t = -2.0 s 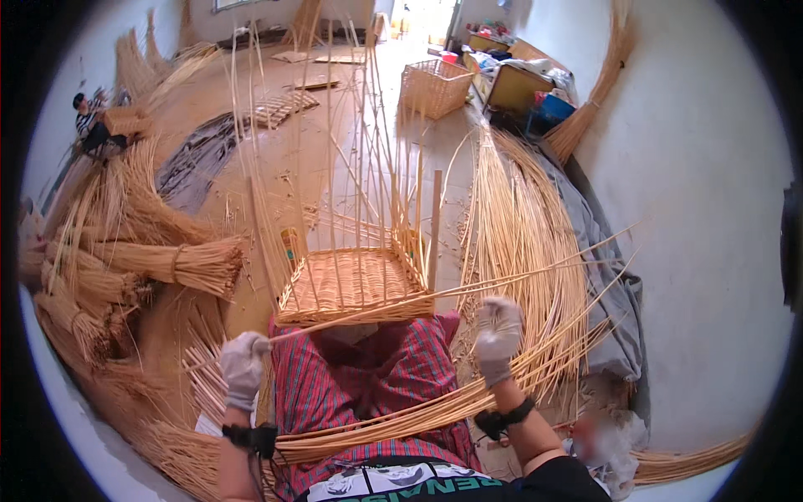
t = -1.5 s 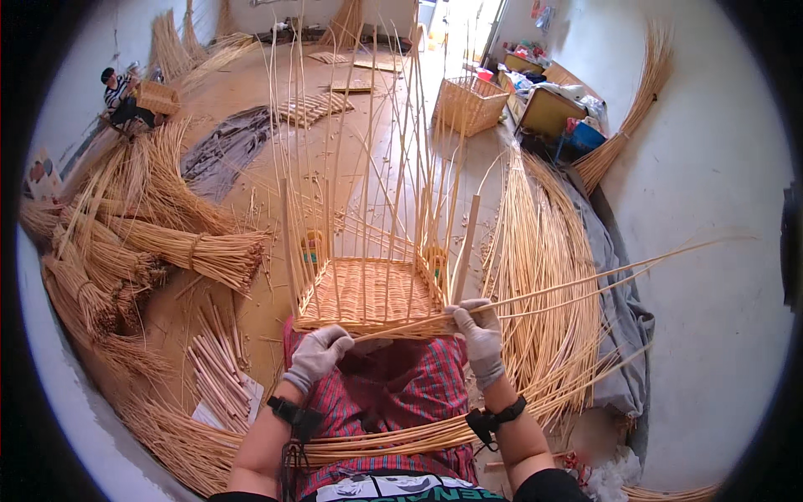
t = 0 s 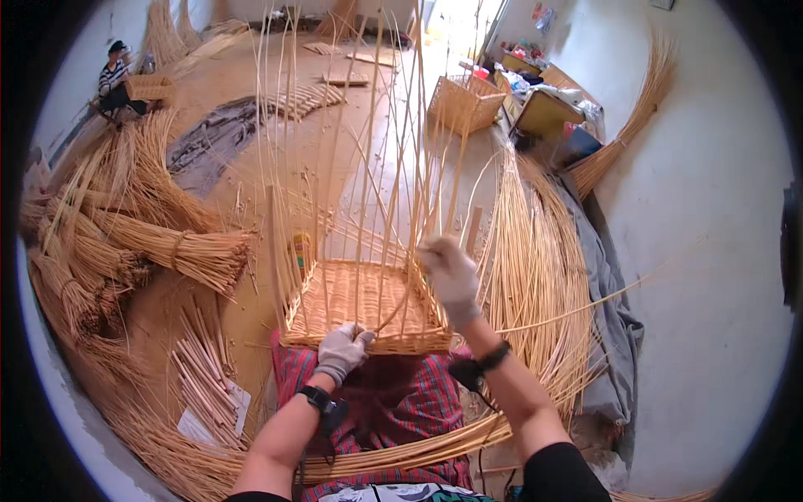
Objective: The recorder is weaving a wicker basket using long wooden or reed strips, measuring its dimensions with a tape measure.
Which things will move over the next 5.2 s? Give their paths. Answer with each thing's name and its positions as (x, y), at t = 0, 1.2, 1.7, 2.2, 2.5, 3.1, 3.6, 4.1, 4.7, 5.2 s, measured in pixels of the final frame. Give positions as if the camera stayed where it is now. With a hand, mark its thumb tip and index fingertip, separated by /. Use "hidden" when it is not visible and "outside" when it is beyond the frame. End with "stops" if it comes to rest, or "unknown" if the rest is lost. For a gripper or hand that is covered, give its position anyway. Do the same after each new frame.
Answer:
long wicker strip: (414, 270) (479, 321) (419, 242) (536, 306) hidden hidden hidden hidden hidden hidden
long wicker strip: hidden hidden hidden hidden hidden (487, 332) (512, 337) (511, 324) (370, 199) (475, 331)
left hand: (371, 334)/(366, 340) (373, 320)/(363, 330) (409, 324)/(405, 334) (424, 314)/(413, 317) (416, 307)/(399, 302) (267, 370)/(271, 367) (304, 339)/(311, 336) (322, 324)/(317, 316) (346, 322)/(342, 327) (353, 329)/(348, 337)
right hand: (428, 257)/(431, 246) (465, 329)/(453, 334) (420, 266)/(421, 243) (499, 318)/(484, 324) (481, 339)/(468, 337) (456, 355)/(459, 348) (440, 334)/(444, 330) (433, 334)/(437, 334) (359, 235)/(367, 209) (443, 328)/(423, 337)

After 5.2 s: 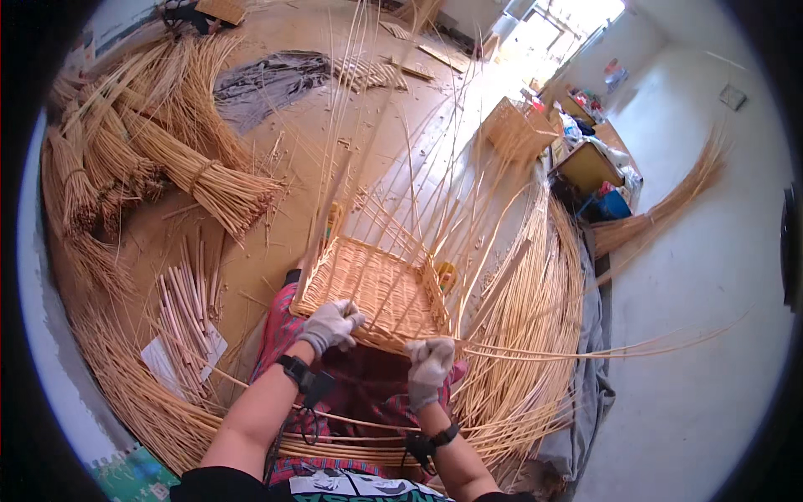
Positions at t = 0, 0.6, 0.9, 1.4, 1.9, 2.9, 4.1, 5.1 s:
unfinished wicker basket with upright stakes: (374, 295) (383, 297) (377, 294) (381, 296) (384, 298) (394, 305) (378, 295) (376, 293)
long wicker strip: (483, 353) (521, 338) (438, 222) (506, 354) (498, 273) hidden hidden hidden
long wicker strip: hidden hidden hidden hidden hidden (398, 429) (487, 374) (375, 205)
left hand: (364, 314)/(355, 321) (400, 322)/(391, 321) (402, 314)/(392, 323) (416, 310)/(396, 296) (441, 325)/(429, 328) (395, 346)/(402, 331) (298, 299)/(300, 285) (338, 297)/(335, 300)
right hand: (456, 342)/(433, 344) (444, 334)/(449, 332) (424, 261)/(446, 233) (466, 339)/(459, 341) (480, 301)/(495, 278) (385, 399)/(391, 391) (413, 346)/(420, 349) (369, 238)/(386, 210)

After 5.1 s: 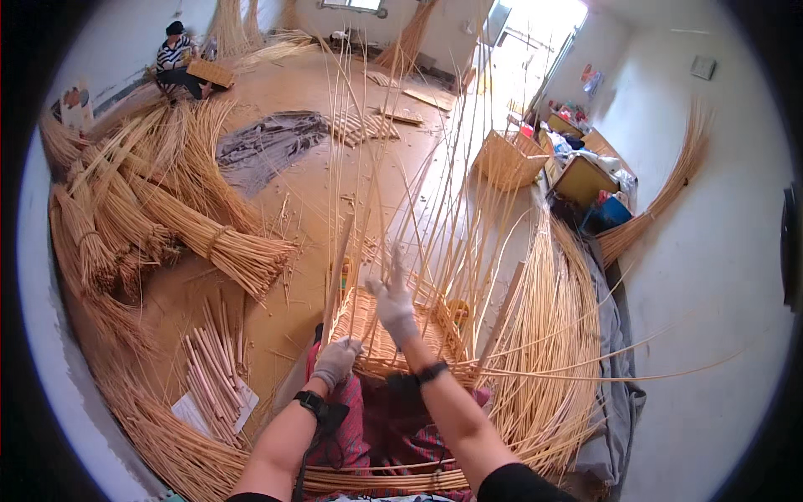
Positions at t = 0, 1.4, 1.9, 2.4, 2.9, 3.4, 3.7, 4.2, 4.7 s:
unfinished wicker basket with upright stakes: (395, 336) (394, 337) (405, 338) (400, 338) (407, 340) (407, 340) (411, 340) (412, 341) (403, 335)
long wicker strip: (384, 257) (506, 375) (532, 346) (535, 348) hidden hidden hidden hidden hidden
long wicker strip: hidden hidden hidden hidden (463, 384) outside outside outside (478, 361)
left hand: (361, 344)/(358, 347) (415, 350)/(401, 349) (446, 362)/(437, 368) (443, 364)/(436, 359) (292, 390)/(304, 384) (309, 342)/(307, 324) (327, 363)/(324, 339) (325, 311)/(334, 332) (331, 321)/(338, 336)
right hand: (383, 287)/(395, 261) (469, 366)/(467, 359) (482, 349)/(493, 342) (479, 401)/(484, 392) (507, 398)/(510, 394) (299, 418)/(290, 405) (295, 413)/(296, 409) (327, 423)/(329, 415) (392, 360)/(403, 364)

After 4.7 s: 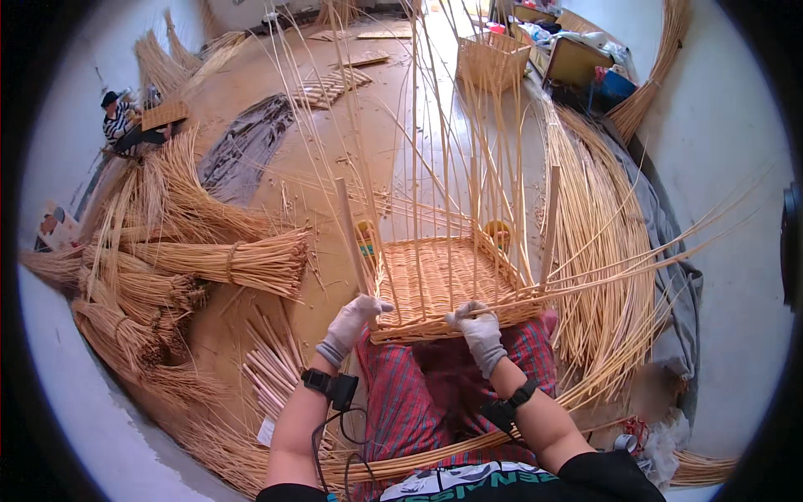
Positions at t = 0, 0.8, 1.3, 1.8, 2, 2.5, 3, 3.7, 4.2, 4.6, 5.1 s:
long wicker strip: (533, 289) (465, 277) (566, 291) (436, 195) (564, 296) (596, 263) (592, 259) (554, 193) (600, 246) (625, 247) (625, 247)
left hand: (364, 301)/(378, 312) (395, 317)/(380, 316) (381, 295)/(371, 298) (425, 307)/(418, 312) (437, 309)/(431, 311) (451, 292)/(440, 287) (475, 298)/(465, 304) (510, 282)/(497, 286) (520, 314)/(530, 274) (517, 301)/(522, 287) (502, 246)/(494, 249)
right hand: (443, 314)/(456, 314) (463, 309)/(459, 306) (489, 296)/(500, 291) (445, 251)/(450, 217) (506, 290)/(502, 285) (526, 291)/(537, 285) (537, 279)/(546, 260) (547, 209)/(570, 178) (572, 251)/(571, 244) (555, 293)/(560, 270) (516, 288)/(528, 282)

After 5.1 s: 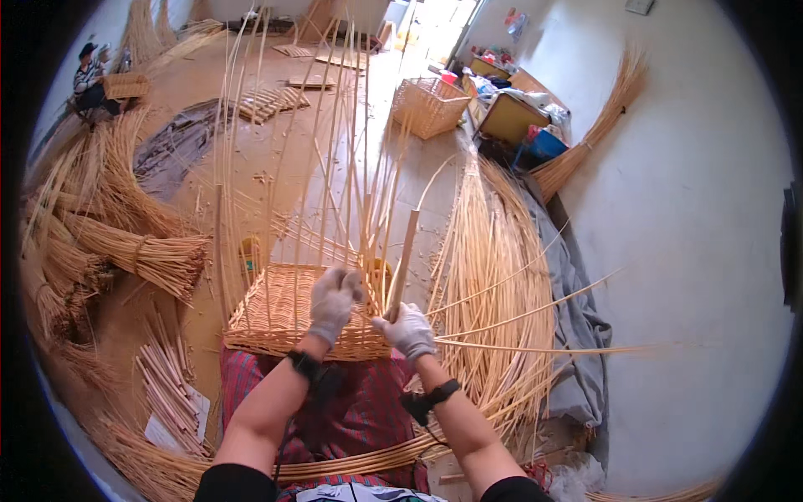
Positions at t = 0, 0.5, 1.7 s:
unfinished wicker basket with upright stakes: (305, 311) (311, 310) (310, 334)
left hand: (360, 277)/(355, 281) (222, 274)/(220, 277) (201, 284)/(218, 309)
right hand: (377, 322)/(393, 319) (385, 306)/(404, 306) (408, 306)/(422, 311)

